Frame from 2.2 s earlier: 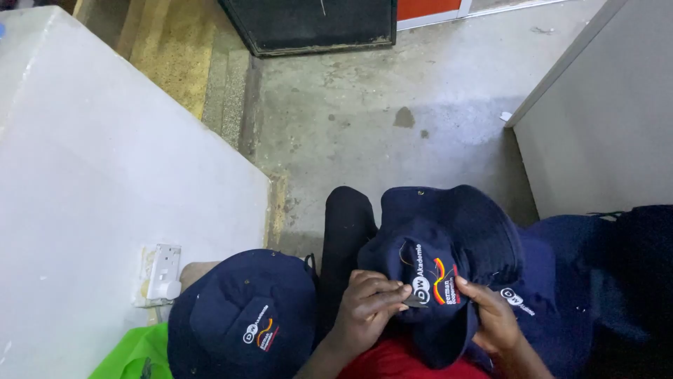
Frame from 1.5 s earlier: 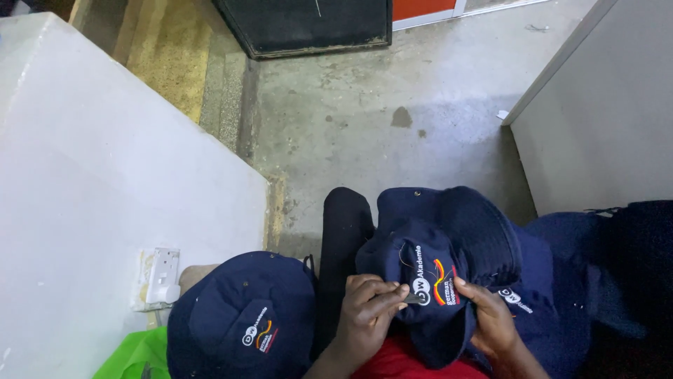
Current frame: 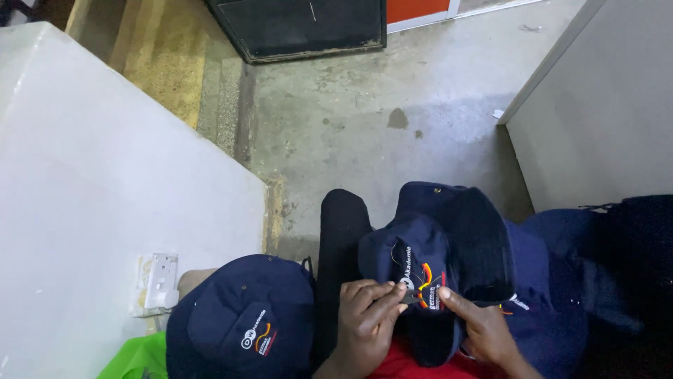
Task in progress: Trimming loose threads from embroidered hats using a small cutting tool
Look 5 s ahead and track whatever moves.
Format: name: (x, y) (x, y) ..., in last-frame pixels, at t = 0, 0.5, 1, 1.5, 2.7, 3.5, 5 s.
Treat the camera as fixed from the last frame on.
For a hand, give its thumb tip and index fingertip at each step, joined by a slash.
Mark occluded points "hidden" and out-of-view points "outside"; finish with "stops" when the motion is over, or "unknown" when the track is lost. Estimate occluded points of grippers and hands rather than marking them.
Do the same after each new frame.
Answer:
left hand: (400, 309)/(404, 285) (408, 313)/(410, 290) (402, 314)/(409, 291) (400, 315)/(409, 291) (408, 313)/(405, 294) (411, 311)/(409, 291) (407, 313)/(406, 301)
right hand: (460, 321)/(441, 291) (447, 300)/(456, 254) (447, 309)/(442, 291) (449, 300)/(443, 281) (445, 300)/(425, 291) (443, 310)/(438, 285) (448, 313)/(444, 289)

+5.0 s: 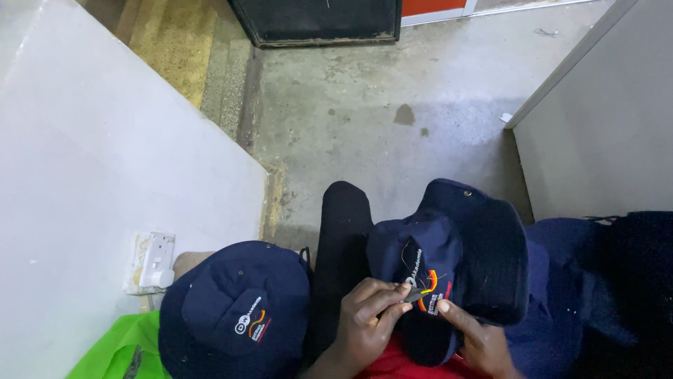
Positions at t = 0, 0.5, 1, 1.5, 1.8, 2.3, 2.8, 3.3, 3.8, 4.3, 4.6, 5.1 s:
small purple-handled thread snips: (412, 296) (412, 296) (415, 295) (407, 279) (402, 283) (411, 286) (411, 292) (416, 297) (416, 300) (422, 309) (428, 314) (420, 300)
left hand: (408, 306)/(407, 294) (407, 307)/(407, 291) (408, 303)/(412, 289) (407, 289)/(405, 267) (399, 293)/(396, 277) (405, 296)/(406, 279) (410, 302)/(408, 280) (414, 308)/(414, 285) (414, 310)/(415, 287) (415, 318)/(420, 299) (421, 324)/(425, 305) (416, 311)/(414, 290)
right hand: (446, 308)/(443, 283) (447, 307)/(449, 275) (447, 305)/(451, 271) (447, 343)/(439, 320) (444, 331)/(435, 309) (439, 329)/(429, 310) (444, 314)/(435, 304) (442, 314)/(434, 300) (440, 315)/(473, 254) (457, 290)/(442, 271) (449, 287)/(459, 247) (449, 295)/(464, 247)

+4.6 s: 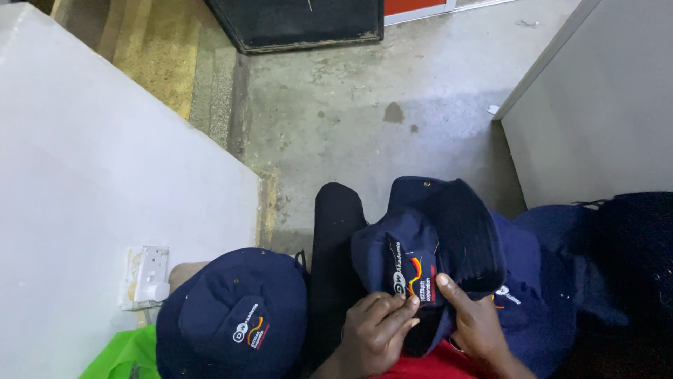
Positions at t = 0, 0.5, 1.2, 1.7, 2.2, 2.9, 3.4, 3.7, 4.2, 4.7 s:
small purple-handled thread snips: (420, 310) (411, 296) (406, 292) (406, 288) (404, 289) (392, 285) (401, 282) (375, 307) (383, 299) (390, 291)
left hand: (413, 320)/(416, 300) (408, 307)/(405, 286) (402, 303)/(399, 284) (404, 300)/(400, 280) (403, 301)/(399, 279) (394, 295)/(389, 276) (399, 291)/(397, 279) (407, 335)/(406, 284) (394, 352)/(425, 344) (404, 298)/(391, 258)
right hand: (440, 281)/(448, 240) (441, 289)/(453, 240) (437, 291)/(448, 250) (433, 295)/(452, 248) (435, 294)/(461, 244) (441, 299)/(461, 256) (441, 301)/(432, 298) (448, 300)/(425, 298) (451, 274)/(430, 271) (442, 320)/(433, 289)

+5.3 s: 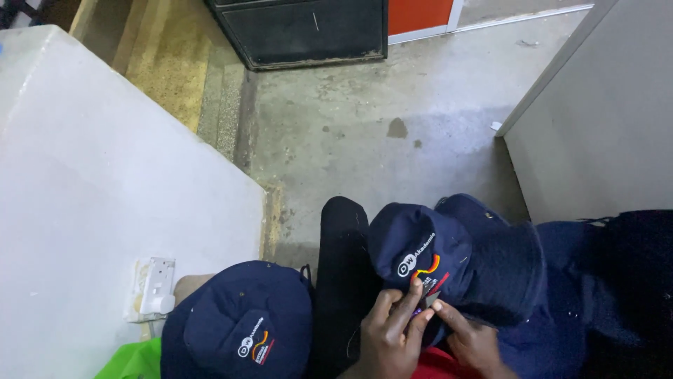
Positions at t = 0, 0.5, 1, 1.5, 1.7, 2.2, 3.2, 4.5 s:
navy embroidered bucket hat: (452, 270) (456, 272) (455, 275) (454, 273) (455, 274) (450, 279) (442, 274) (468, 270)
left hand: (427, 313)/(417, 282) (430, 315)/(422, 282) (422, 311)/(418, 286) (423, 305)/(421, 286) (420, 307)/(421, 283) (419, 307)/(417, 283) (413, 309)/(414, 284) (428, 319)/(424, 284)
right hand: (458, 333)/(439, 306) (453, 337)/(437, 312) (456, 333)/(435, 312) (449, 336)/(438, 311) (453, 336)/(439, 311) (447, 315)/(439, 290) (460, 309)/(434, 305) (453, 326)/(458, 303)

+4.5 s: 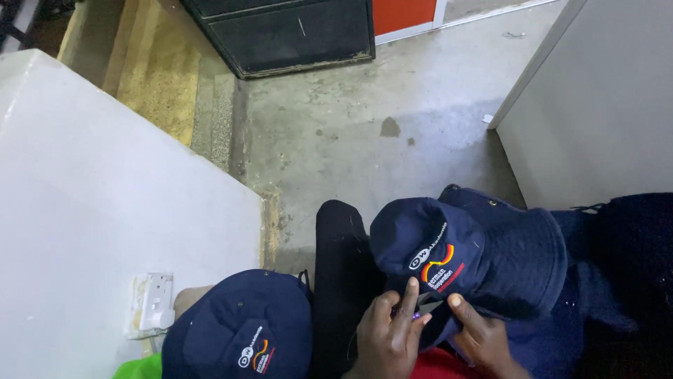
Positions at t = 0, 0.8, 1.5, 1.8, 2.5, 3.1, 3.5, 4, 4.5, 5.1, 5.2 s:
navy embroidered bucket hat: (461, 265) (460, 264) (458, 262) (461, 267) (451, 265) (456, 269) (443, 271) (438, 272) (438, 275) stops
small purple-handled thread snips: (424, 308) (425, 305) (412, 292) (417, 296) (418, 299) (414, 297) (410, 311) (402, 305) (408, 310) (415, 312) (418, 313)
left hand: (422, 318)/(415, 283) (419, 318)/(416, 284) (409, 304)/(406, 275) (411, 307)/(409, 281) (410, 309)/(411, 283) (404, 307)/(407, 282) (410, 319)/(406, 287) (420, 321)/(416, 292) (415, 324)/(412, 298) (413, 319)/(411, 298) (416, 317)/(414, 302)
right hand: (452, 323)/(454, 300) (450, 325)/(449, 297) (447, 316)/(452, 294) (461, 298)/(442, 278) (456, 294)/(429, 279) (449, 323)/(456, 299) (449, 308)/(444, 289) (448, 302)/(453, 263) (445, 305)/(454, 267) (443, 308)/(449, 276) (440, 307)/(442, 282)

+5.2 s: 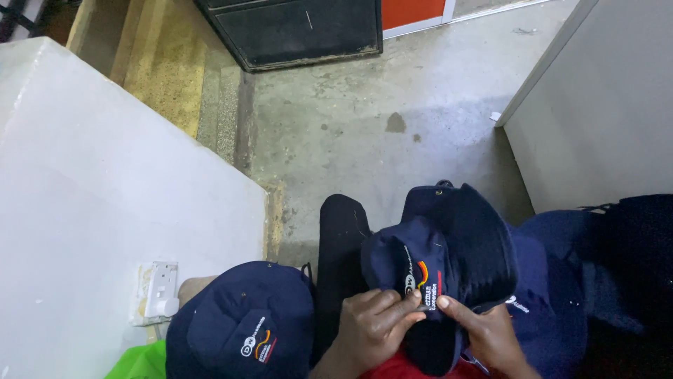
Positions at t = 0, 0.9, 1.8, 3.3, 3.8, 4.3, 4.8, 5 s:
navy embroidered bucket hat: (440, 272) (436, 269) (532, 281) (538, 290) stops
navy embroidered bucket hat: (241, 324) (241, 324) (241, 324) (335, 262) (417, 287) (430, 287) (441, 292) (442, 290)
small purple-handled thread snips: (422, 307) (375, 291) hidden (318, 286) (378, 267) (400, 297) (410, 302) (410, 302)
left hand: (420, 311)/(418, 296) (380, 285)/(379, 248) (457, 318)/(482, 308) (324, 286)/(314, 271) (389, 264)/(385, 258) (402, 308)/(395, 278) (411, 312)/(407, 291) (406, 315)/(405, 291)
right hand: (443, 303)/(445, 278) (439, 310)/(459, 252) (529, 316)/(509, 298) (450, 284)/(426, 270) (451, 315)/(436, 282) (462, 290)/(432, 293) (468, 295)/(447, 294) (461, 306)/(440, 295)

